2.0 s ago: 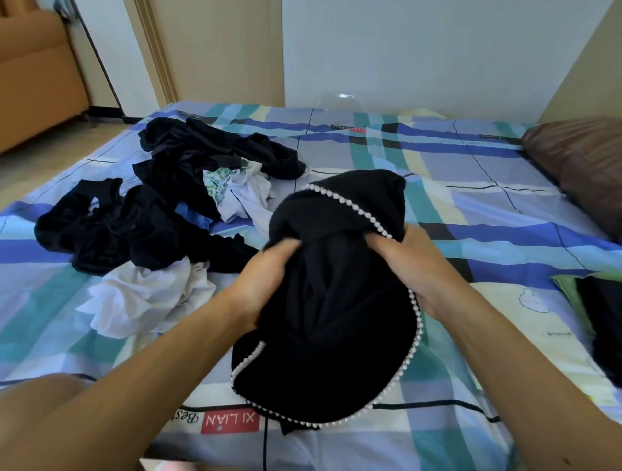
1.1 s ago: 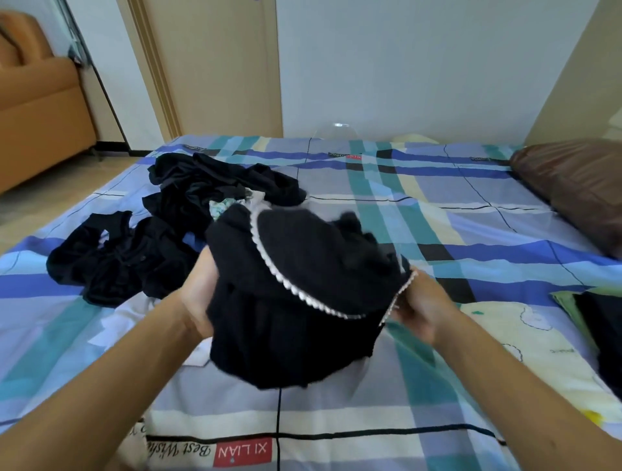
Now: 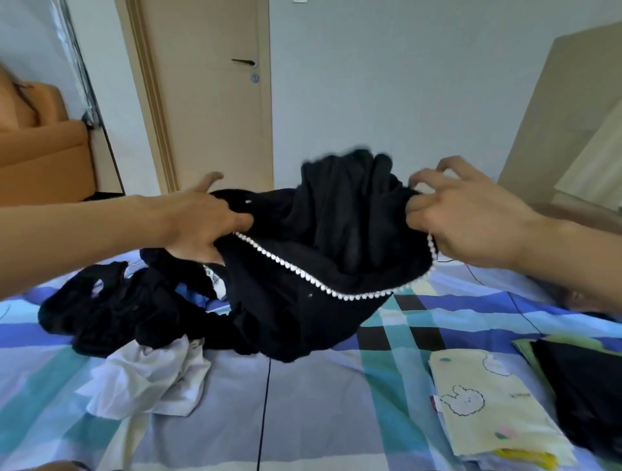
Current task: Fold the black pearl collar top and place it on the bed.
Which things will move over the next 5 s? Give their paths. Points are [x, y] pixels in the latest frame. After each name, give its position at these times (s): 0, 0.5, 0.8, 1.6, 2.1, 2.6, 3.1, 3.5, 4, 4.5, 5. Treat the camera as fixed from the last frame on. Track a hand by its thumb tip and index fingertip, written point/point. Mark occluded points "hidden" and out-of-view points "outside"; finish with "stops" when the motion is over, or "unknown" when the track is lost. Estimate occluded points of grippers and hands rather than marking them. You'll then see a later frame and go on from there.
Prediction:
black top with pearl collar: [321, 257] [312, 260] [311, 316] [303, 229] [326, 277] [299, 239] [313, 219] [349, 286] [324, 366] [334, 337] [306, 352]
left hand: [238, 260]/[235, 239] [205, 231]/[225, 252] [238, 358]/[267, 291] [270, 124]/[228, 146] [361, 103]/[351, 86] [370, 69]/[358, 71] [258, 61]/[226, 66] [264, 185]/[252, 234] [280, 277]/[289, 286] [300, 268]/[309, 259] [289, 280]/[306, 269]
right hand: [442, 228]/[429, 236] [436, 211]/[436, 211] [408, 157]/[431, 156] [500, 111]/[501, 117] [429, 81]/[385, 87] [364, 131]/[367, 121] [426, 172]/[419, 160] [445, 205]/[443, 211] outside/[320, 429] [373, 299]/[383, 297] [305, 341]/[302, 325]

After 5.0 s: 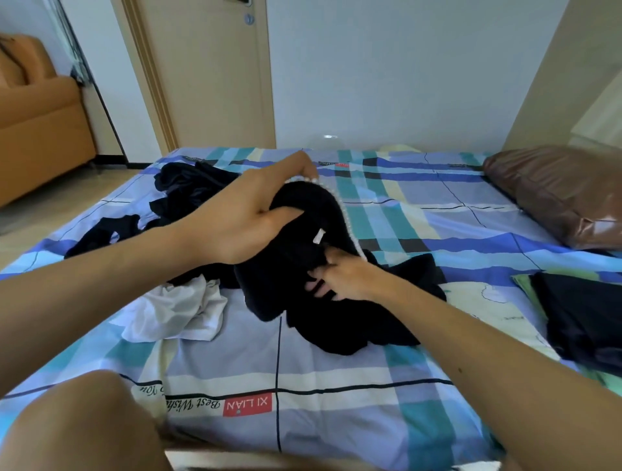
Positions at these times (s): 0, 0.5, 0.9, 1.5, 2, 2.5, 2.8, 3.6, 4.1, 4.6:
black top with pearl collar: [316, 277] [317, 248] [340, 223] [335, 136] [316, 92] [342, 269] [340, 328] [318, 324] [327, 332] [324, 324]
left hand: [298, 202]/[314, 190] [286, 138]/[288, 134] [177, 153]/[170, 150] outside outside [244, 84]/[245, 87] [252, 255]/[257, 258] [233, 244]/[232, 255] [146, 222]/[138, 230] [389, 255]/[387, 260]
right hand: [314, 273]/[311, 261] [373, 262]/[373, 258] [444, 150]/[429, 141] outside outside [429, 107]/[427, 105] [339, 237]/[352, 222] [303, 259]/[308, 270] [342, 253]/[345, 250] [401, 274]/[402, 274]

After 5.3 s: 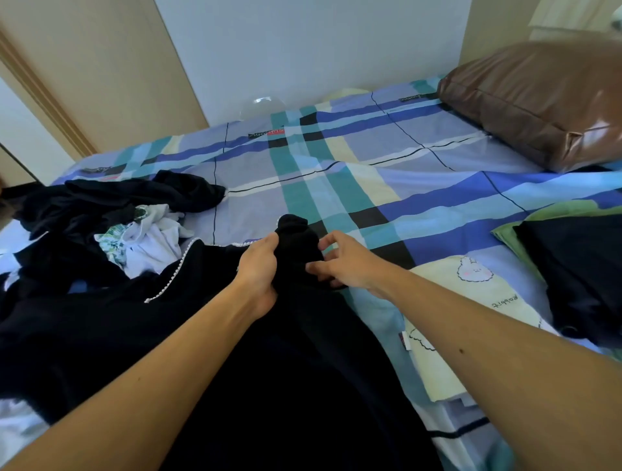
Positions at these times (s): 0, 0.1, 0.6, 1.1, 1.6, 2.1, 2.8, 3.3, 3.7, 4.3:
black top with pearl collar: [262, 364] [266, 368] [257, 374] [247, 375] [246, 381] [246, 382] [235, 385] [238, 382] [250, 382] [249, 378]
left hand: [279, 233]/[299, 241] [284, 225]/[302, 240] [275, 236]/[289, 251] [249, 223]/[268, 238] [302, 260]/[291, 255] [273, 188]/[267, 203] [312, 150]/[321, 200] [265, 212]/[270, 220] [296, 175]/[302, 195] [171, 278]/[166, 259]
right hand: [305, 269]/[317, 251] [307, 257]/[314, 245] [321, 221]/[314, 222] [283, 265]/[308, 269] [319, 207]/[302, 219] [320, 193]/[335, 200] [290, 223]/[298, 210] [361, 207]/[348, 199] [397, 194]/[392, 194] [285, 257]/[306, 240]

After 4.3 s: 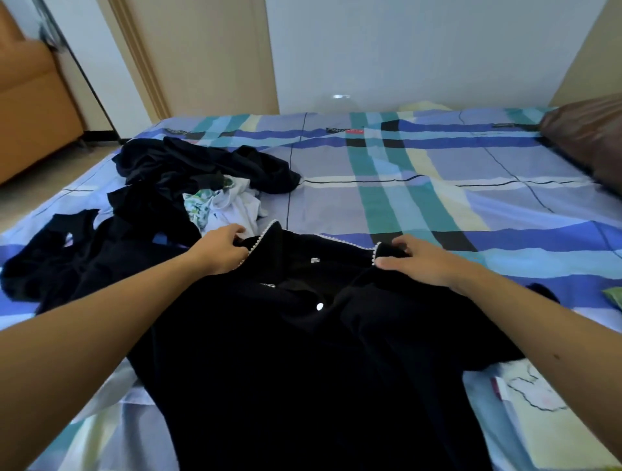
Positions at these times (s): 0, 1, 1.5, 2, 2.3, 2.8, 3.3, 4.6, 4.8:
black top with pearl collar: [311, 374] [334, 390] [335, 404] [323, 404] [330, 421] [338, 362] [346, 311] [366, 316] [367, 317]
left hand: [247, 252]/[243, 232] outside/[291, 439] [241, 420]/[254, 433] [103, 405]/[110, 401] outside [336, 360]/[343, 344] [403, 219]/[389, 206] [460, 226]/[454, 224] [463, 233]/[456, 237]
right hand: [372, 262]/[388, 248] [395, 417]/[415, 396] outside [545, 439]/[541, 435] outside [497, 284]/[535, 304] [476, 240]/[494, 255] [497, 263]/[505, 271] [494, 291]/[491, 279]

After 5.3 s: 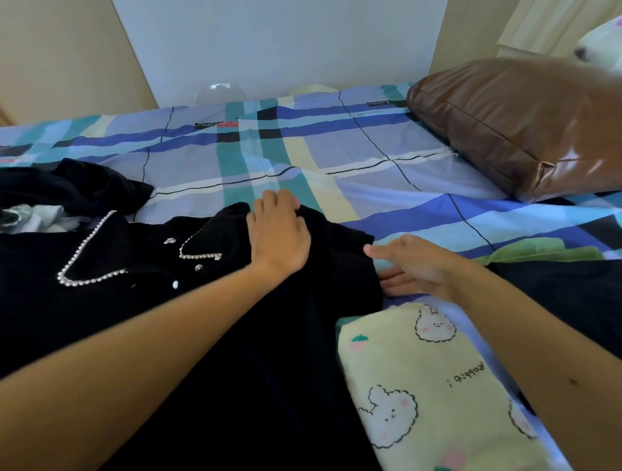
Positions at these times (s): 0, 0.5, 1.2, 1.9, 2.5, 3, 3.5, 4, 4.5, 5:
black top with pearl collar: [214, 359] [187, 365] [155, 391] [117, 411] [66, 413] [150, 393] [195, 359] [197, 321] [90, 421] outside
left hand: [294, 217]/[293, 204] [317, 257]/[292, 222] [200, 426]/[212, 349] outside outside [112, 312]/[101, 317] [131, 285]/[107, 219] [105, 169]/[79, 137] outside outside
right hand: [363, 252]/[377, 254] [374, 249]/[384, 201] [240, 267]/[241, 220] outside outside [196, 290]/[206, 245] [248, 267]/[253, 208] [233, 157]/[256, 141] [216, 273]/[204, 255] [270, 351]/[287, 323]

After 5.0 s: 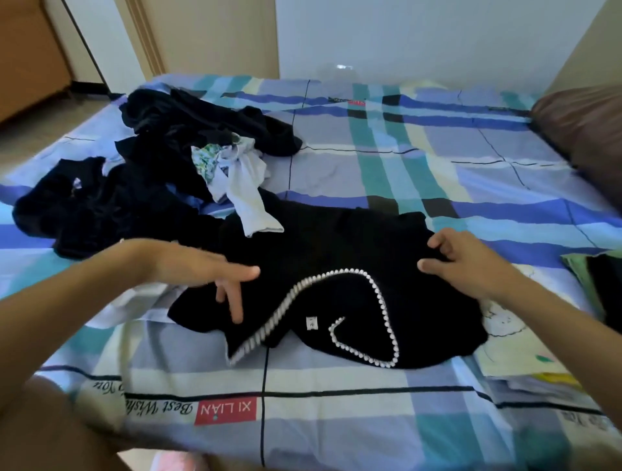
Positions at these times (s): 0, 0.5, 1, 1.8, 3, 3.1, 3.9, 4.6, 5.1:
black top with pearl collar: [335, 282] [335, 282] [333, 279] [338, 258] [250, 253] [250, 252] [261, 246] [253, 242] [254, 241]
small white garment: [243, 185] [247, 170] [232, 168] stops
left hand: [268, 284]/[232, 322] [261, 205]/[255, 208] [277, 192]/[256, 190] [377, 274]/[358, 233] [239, 210]/[229, 197] [249, 206]/[237, 184] [246, 202]/[235, 183] [224, 185]/[217, 198] [244, 213]/[217, 227]
right hand: [417, 265]/[429, 252] [400, 270]/[412, 251] [406, 210]/[428, 217] [422, 260]/[430, 221] [298, 218]/[304, 194] [288, 208]/[296, 185] [317, 189]/[324, 197] [283, 170]/[280, 177] [311, 178]/[329, 163]

